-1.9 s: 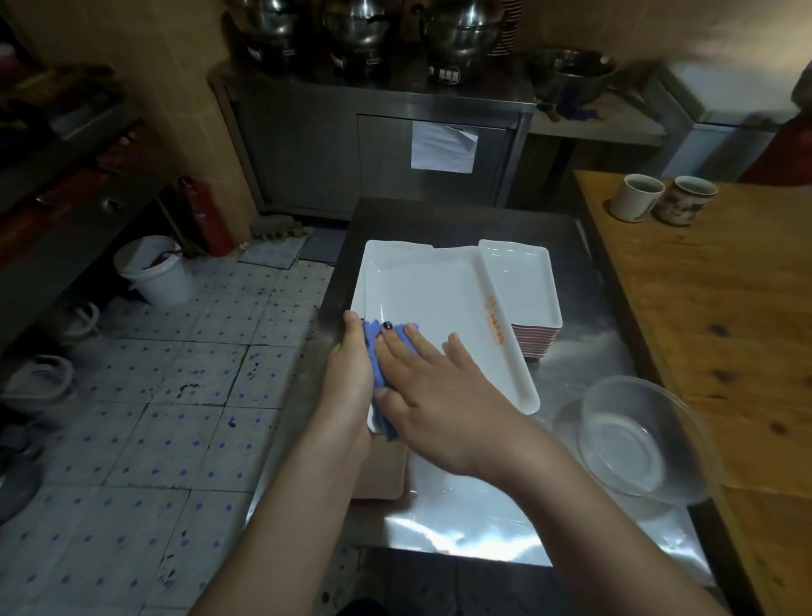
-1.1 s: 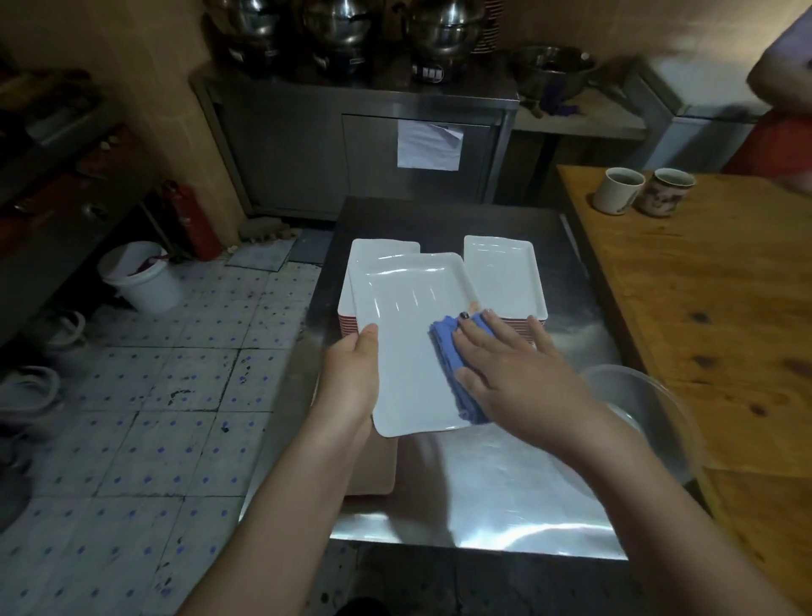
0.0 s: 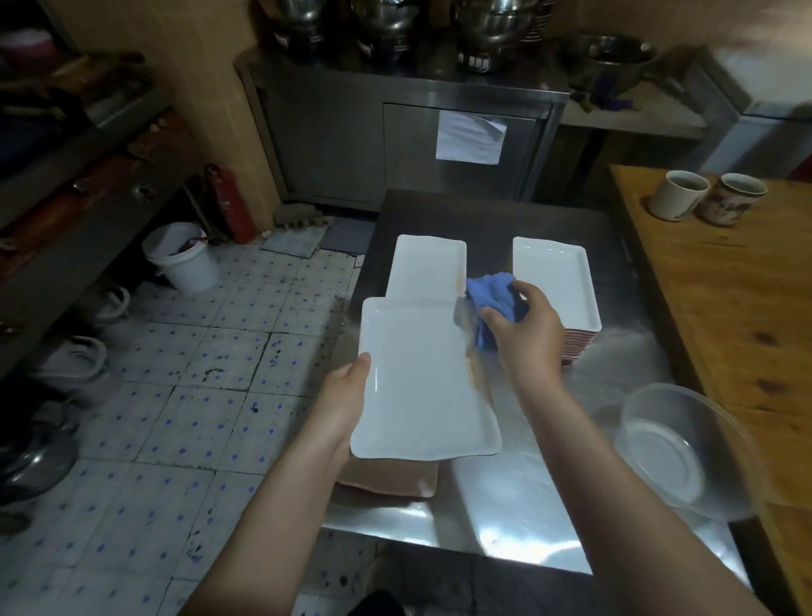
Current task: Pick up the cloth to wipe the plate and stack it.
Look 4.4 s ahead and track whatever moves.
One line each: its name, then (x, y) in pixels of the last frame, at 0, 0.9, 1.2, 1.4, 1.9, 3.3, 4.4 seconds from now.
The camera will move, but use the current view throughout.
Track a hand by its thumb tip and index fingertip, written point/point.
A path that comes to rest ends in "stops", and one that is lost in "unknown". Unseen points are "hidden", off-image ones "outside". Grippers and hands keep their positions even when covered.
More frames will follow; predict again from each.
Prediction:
blue cloth: (492, 305) (441, 364) (435, 358) (439, 339) (446, 296) (486, 302) (519, 314)
white rectangular plate: (421, 378) (396, 424) (399, 427) (400, 445) stops
white rectangular plate: (428, 271) (428, 271) (428, 271) (428, 271) (418, 266) (493, 298) (547, 360)
left hand: (366, 349)/(388, 363) (353, 400)/(347, 419) (357, 402)/(345, 420) (366, 353)/(347, 361) (403, 275)/(385, 276) (452, 283)/(470, 291) (470, 302)/(490, 322)
right hand: (489, 305)/(508, 280) (445, 355)/(459, 341) (438, 349)/(451, 335) (441, 331)/(457, 319) (443, 287)/(453, 288) (486, 289)/(506, 248) (526, 301)/(541, 262)

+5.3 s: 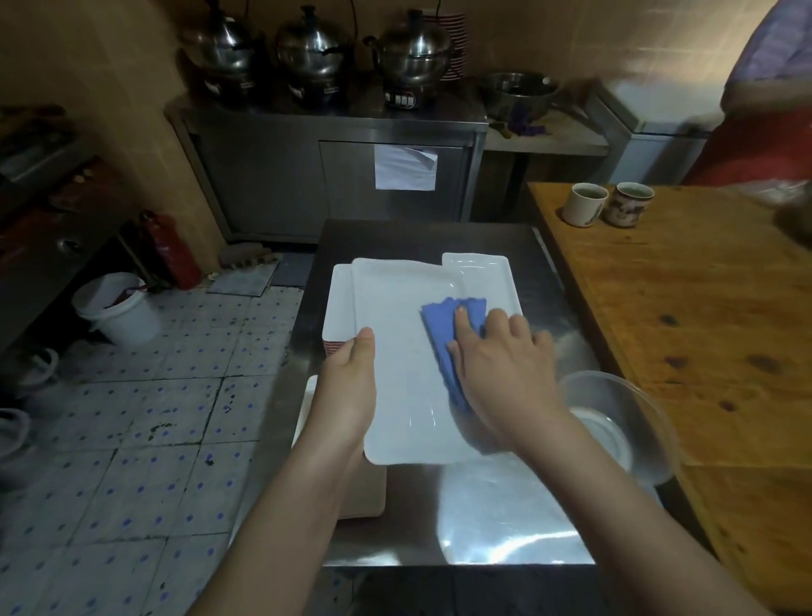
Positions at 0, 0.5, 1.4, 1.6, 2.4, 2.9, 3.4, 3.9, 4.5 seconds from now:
blue cloth: (450, 340) (429, 362) (439, 354) (421, 389) (375, 376) (410, 359) (418, 335) (407, 364) (382, 361)
white rectangular plate: (420, 361) (396, 354) (391, 354) (381, 357) (390, 353) (388, 358) (390, 361) (350, 429) (350, 447)
left hand: (368, 328)/(399, 342) (350, 319)/(383, 338) (335, 315)/(370, 334) (323, 320)/(355, 340) (333, 330)/(363, 344) (334, 319)/(364, 337) (332, 328)/(361, 341) (308, 404)/(318, 410) (302, 422)/(301, 438)
right hand: (457, 336)/(468, 299) (432, 362)/(446, 331) (439, 353)/(452, 307) (422, 389)/(426, 342) (352, 403)/(378, 337) (401, 366)/(415, 321) (416, 331)/(426, 306) (398, 357)/(408, 341) (376, 356)/(385, 330)

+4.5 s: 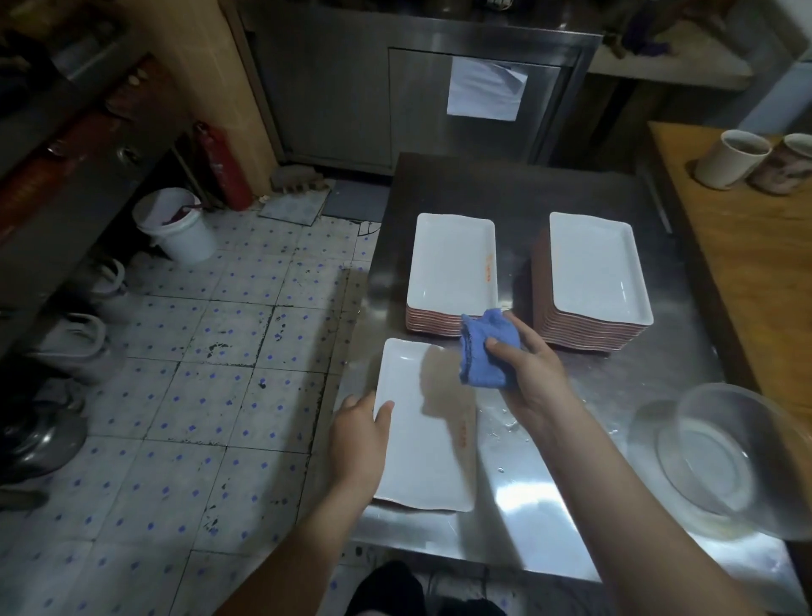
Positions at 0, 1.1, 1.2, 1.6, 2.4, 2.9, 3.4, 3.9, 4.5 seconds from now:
blue cloth: (487, 349) (485, 293) (488, 292) (498, 292) (514, 293) (531, 303) (503, 251) (467, 231) (495, 305)
white rectangular plate: (425, 423) (423, 440) stops
white rectangular plate: (453, 264) (449, 263) (449, 263) (448, 249) (506, 290) (541, 311) (552, 328) (527, 303) (464, 269)
left hand: (385, 398)/(381, 413) (427, 265)/(407, 262) (421, 263)/(412, 263) (418, 237)/(415, 243) (467, 260)/(478, 267) (487, 280)/(506, 274) (477, 272)/(497, 270) (454, 253)/(484, 259) (402, 222)/(433, 247)
right hand: (483, 343)/(492, 312) (484, 279)/(505, 268) (488, 279)/(506, 273) (500, 284)/(502, 274) (519, 272)/(542, 235) (541, 317)/(543, 290) (513, 244)/(513, 191) (468, 233)/(464, 178) (507, 321)/(495, 253)

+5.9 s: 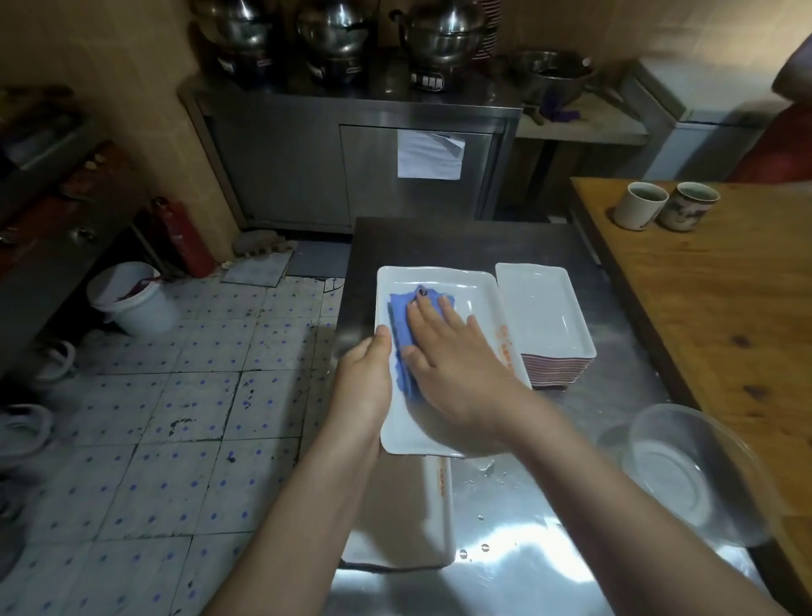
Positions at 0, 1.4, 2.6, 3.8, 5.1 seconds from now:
blue cloth: (410, 333) (448, 358) (457, 346) (458, 385) (449, 337)
white rectangular plate: (444, 359) (422, 345) (433, 370) (403, 475) (404, 501)
white rectangular plate: (398, 315) (398, 315) (398, 315) (398, 315) (401, 297)
left hand: (387, 320)/(416, 333) (370, 308)/(396, 336) (375, 328)/(405, 349) (366, 447)/(371, 462) (389, 326)/(376, 328)
right hand: (405, 342)/(407, 294) (445, 360)/(441, 316) (453, 345)/(448, 317) (449, 378)/(458, 367) (441, 326)/(444, 324)

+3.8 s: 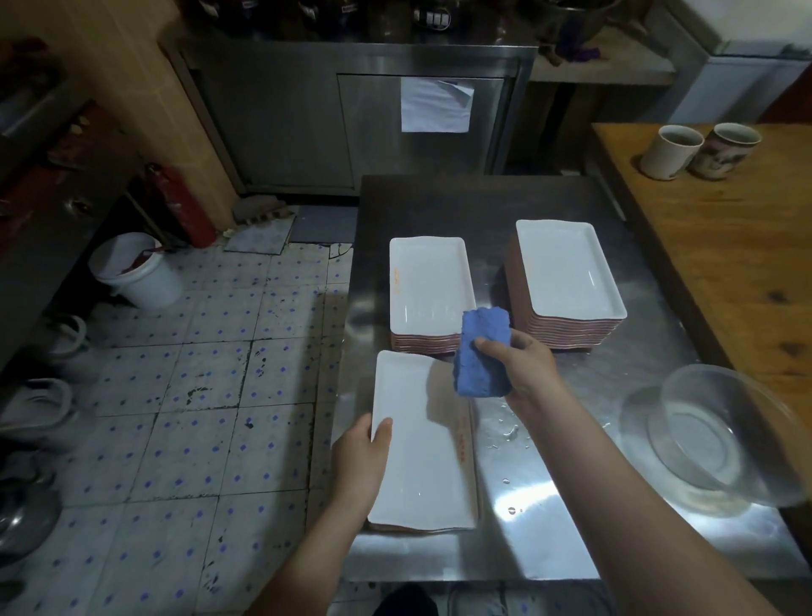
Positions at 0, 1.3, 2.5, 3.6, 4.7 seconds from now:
blue cloth: (482, 352) (470, 302) (474, 301) (515, 363) (428, 278)
white rectangular plate: (424, 441) (423, 471) stops
white rectangular plate: (429, 286) (427, 284) (467, 294) (495, 350) (504, 352)
left hand: (388, 416)/(394, 431) (405, 291)/(390, 294) (420, 278)/(423, 279) (444, 318)/(468, 329) (429, 307)/(434, 295)
right hand: (474, 344)/(481, 333) (462, 290)/(464, 288) (484, 295)/(486, 246) (531, 356)/(508, 293) (430, 289)/(415, 245)

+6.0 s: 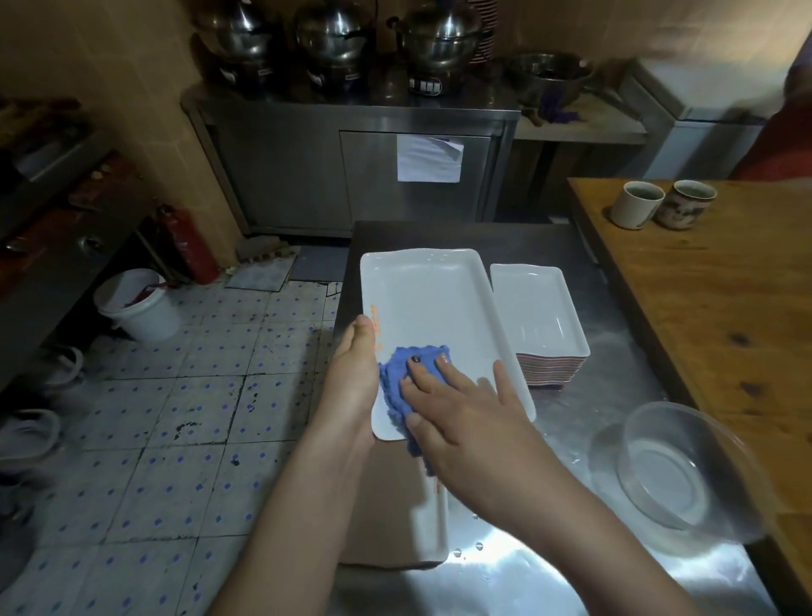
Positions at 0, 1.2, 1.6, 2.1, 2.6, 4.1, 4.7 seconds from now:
blue cloth: (409, 384) (467, 323) (465, 333) (450, 375) (444, 395) (430, 335) (437, 334)
white rectangular plate: (439, 340) (442, 382) (416, 384) (390, 403) (397, 475) (392, 456) (392, 456)
white rectangular plate: hidden (375, 320) (375, 320) (375, 320) (375, 320) (385, 294) (381, 277)
left hand: (368, 310)/(383, 315) (377, 337)/(404, 340) (350, 349)/(380, 349) (329, 375)/(354, 378) (358, 447)/(369, 462) (383, 328)/(367, 327) (366, 310)/(365, 312)
right hand: (411, 401)/(387, 370) (467, 323)/(467, 287) (462, 334)/(487, 290) (464, 364)/(457, 353) (451, 382)/(431, 373) (423, 318)/(419, 324) (437, 323)/(424, 320)

